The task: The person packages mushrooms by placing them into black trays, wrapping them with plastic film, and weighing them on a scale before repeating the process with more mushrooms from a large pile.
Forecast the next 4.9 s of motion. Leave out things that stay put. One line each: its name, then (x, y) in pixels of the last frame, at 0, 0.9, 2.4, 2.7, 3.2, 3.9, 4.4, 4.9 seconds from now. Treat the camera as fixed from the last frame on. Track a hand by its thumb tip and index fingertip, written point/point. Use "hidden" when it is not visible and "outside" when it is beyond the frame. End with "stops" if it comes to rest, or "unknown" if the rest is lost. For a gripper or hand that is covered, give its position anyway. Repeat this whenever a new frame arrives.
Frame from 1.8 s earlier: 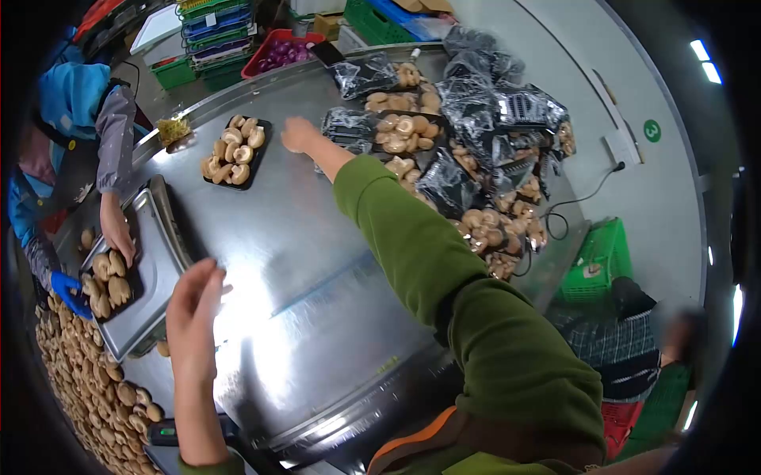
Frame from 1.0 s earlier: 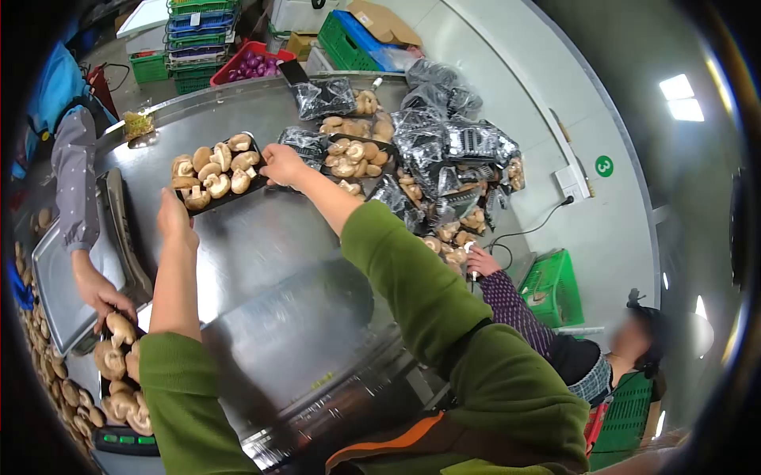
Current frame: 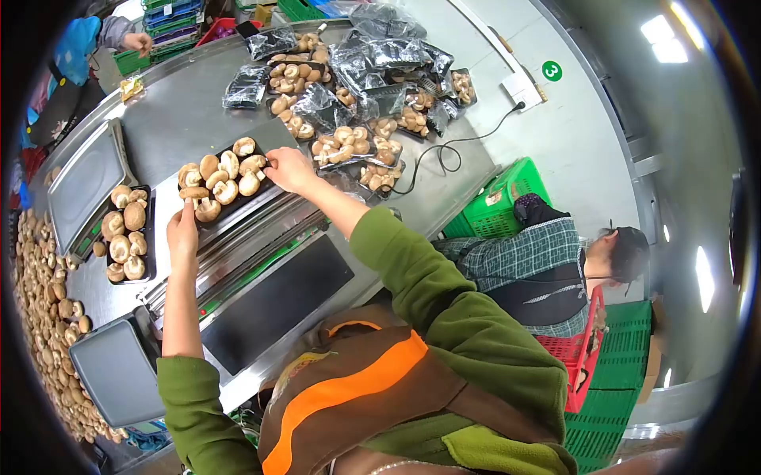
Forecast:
black tray of mushrooms: (224, 178) (207, 203) (212, 204) (244, 262) (303, 311) (300, 396) (284, 348) (426, 165)
clear plastic film: hidden (232, 246) (217, 207) (245, 261) (297, 310) (284, 387) (277, 347) (426, 165)
left hand: (189, 199)/(190, 210) (183, 286)/(179, 297) (156, 228)/(162, 235) (177, 284)/(191, 298) (246, 316)/(241, 330) (326, 369)/(352, 353) (339, 354)/(351, 353) (245, 308)/(220, 289)
right hand: (264, 173)/(268, 162) (273, 220)/(285, 224) (258, 155)/(258, 171) (303, 219)/(302, 237) (369, 278)/(375, 286) (321, 360)/(312, 371) (393, 357)/(378, 334) (325, 198)/(306, 201)

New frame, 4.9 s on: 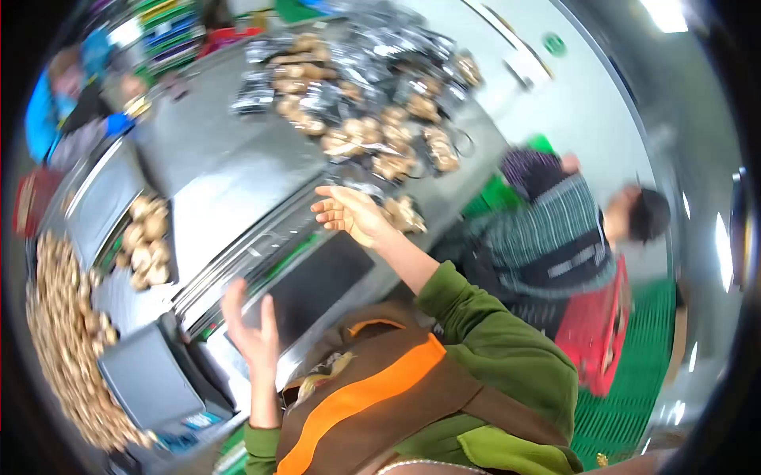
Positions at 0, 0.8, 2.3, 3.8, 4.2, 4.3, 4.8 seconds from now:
black tray of mushrooms: (147, 242) (220, 212) (223, 213) (329, 294) (365, 380) (375, 371) (383, 276)
left hand: (266, 300)/(240, 283) (226, 244)/(193, 192) (194, 223)/(179, 209) (285, 284)/(280, 290) (343, 354)/(337, 333) (411, 382)/(414, 349) (383, 322)/(385, 322)
right hand: (337, 187)/(319, 192) (211, 195)/(222, 169) (227, 153)/(239, 164) (381, 260)/(380, 267) (377, 350)/(366, 357) (377, 330)/(367, 332) (427, 272)/(418, 268)

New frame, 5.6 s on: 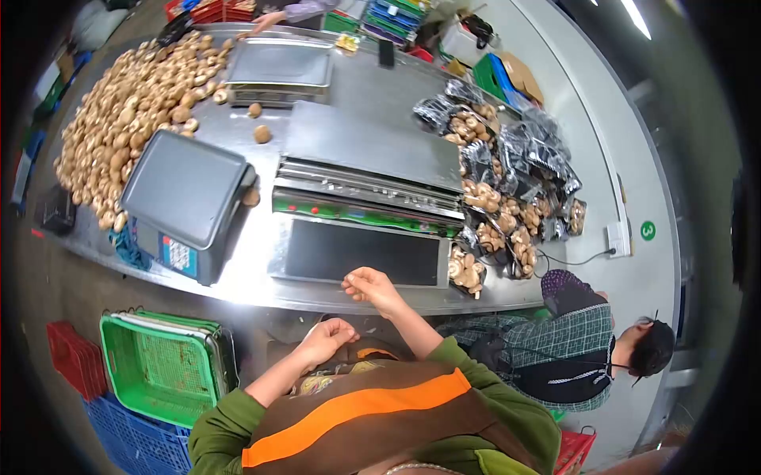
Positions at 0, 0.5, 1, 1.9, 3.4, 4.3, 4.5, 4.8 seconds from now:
green plastic basket: (160, 368) (160, 368) (157, 371) (140, 385) hidden hidden hidden hidden
blue cloth: (127, 247) (127, 247) (127, 247) (127, 247) (108, 225) (67, 210) stops
left hand: (351, 330)/(353, 335) (195, 377)/(200, 377) (199, 404)/(207, 408) (177, 343)/(182, 346) (111, 240)/(113, 236) (56, 227)/(61, 224) stops
right hand: (349, 277)/(346, 280) (214, 374)/(216, 364) (198, 345)/(200, 335) (179, 314)/(186, 308) (127, 248)/(130, 249) (51, 204)/(56, 201) stops

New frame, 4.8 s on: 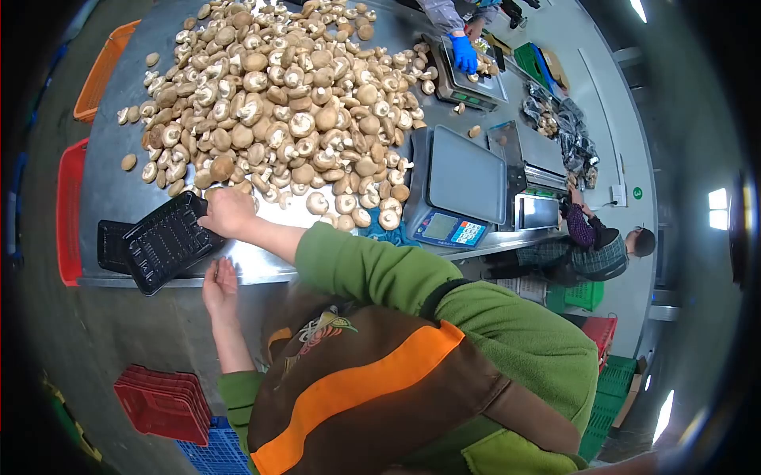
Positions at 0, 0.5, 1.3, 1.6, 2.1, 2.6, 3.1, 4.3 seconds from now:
blue cloth: (383, 230) (383, 230) (412, 232) (408, 234) (400, 238) stops
black plastic tray: (170, 241) (266, 240) (404, 273) (419, 268) (360, 256) (306, 226) (302, 214) (303, 226)
light brown mushroom: hidden hidden hidden hidden (313, 220) (257, 200) hidden hidden
left hand: (213, 263)/(217, 259) (221, 250)/(241, 237) (403, 230)/(405, 225) (384, 246)/(387, 238) (320, 221)/(309, 212) (246, 177)/(249, 181) (279, 169)/(281, 171) (309, 230)/(298, 196)
right hand: (208, 223)/(215, 215) (300, 223)/(309, 224) (440, 267)/(434, 270) (453, 258)/(447, 260) (397, 240)/(393, 244) (343, 222)/(338, 220) (333, 199)/(329, 204) (339, 233)/(334, 225)

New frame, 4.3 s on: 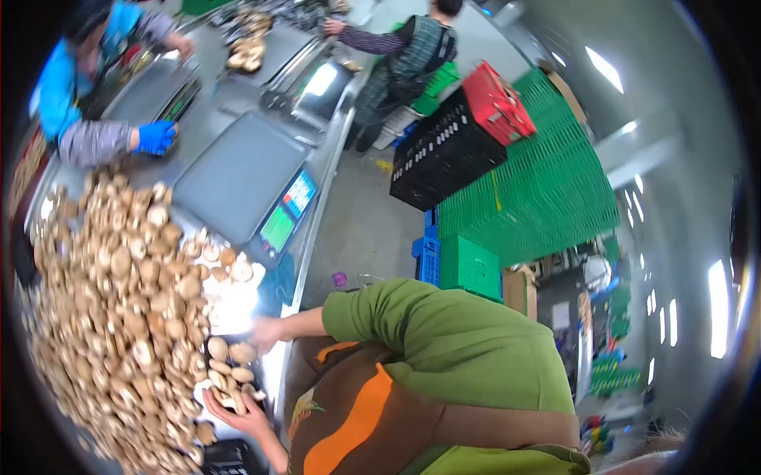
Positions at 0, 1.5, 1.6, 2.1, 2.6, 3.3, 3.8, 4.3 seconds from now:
black plastic tray: (234, 373) (242, 197) (242, 197) (242, 197) (242, 197) (242, 197) (244, 189) (220, 100)
left hand: (239, 392)/(206, 391) (205, 211)/(189, 209) (198, 213)/(185, 212) (200, 240)/(195, 244) (220, 256)/(225, 256) (230, 262)/(219, 265) (262, 208)/(217, 188) (226, 109)/(204, 85)
right hand: (248, 342)/(240, 342) (267, 115)/(265, 113) (266, 116)/(265, 113) (275, 109)/(269, 106) (276, 120)/(266, 138) (271, 111)/(268, 116) (265, 157)/(262, 159) (246, 89)/(243, 90)

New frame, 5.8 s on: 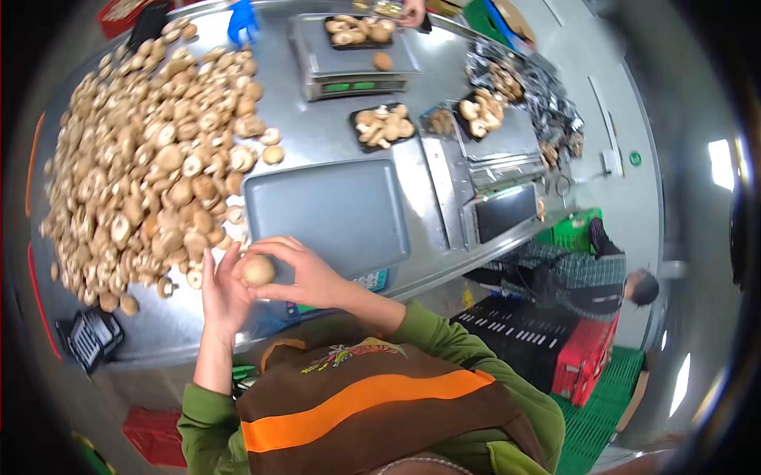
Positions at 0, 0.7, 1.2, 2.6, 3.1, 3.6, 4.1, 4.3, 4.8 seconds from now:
black plastic tray: hidden (78, 344) (77, 347) (161, 322) (103, 293) (179, 363) (173, 314) (167, 300) (169, 296)
light brown mushroom: hidden hidden hidden (126, 307) (128, 314) (148, 319) (142, 281) hidden hidden
left hand: (217, 246)/(240, 245) (148, 314)/(143, 308) (159, 331)/(150, 321) (132, 311)/(142, 306) (122, 317)/(132, 309) (139, 318)/(150, 314) (120, 276)/(142, 271) (114, 257)/(132, 246) (153, 268)/(154, 265)
right hand: (262, 288)/(258, 253) (105, 337)/(112, 327) (93, 332)/(100, 323) (191, 312)/(200, 320) (124, 270)/(129, 259) (203, 338)/(214, 342) (206, 296)/(209, 301) (198, 285)/(201, 290) (202, 271)/(206, 263)

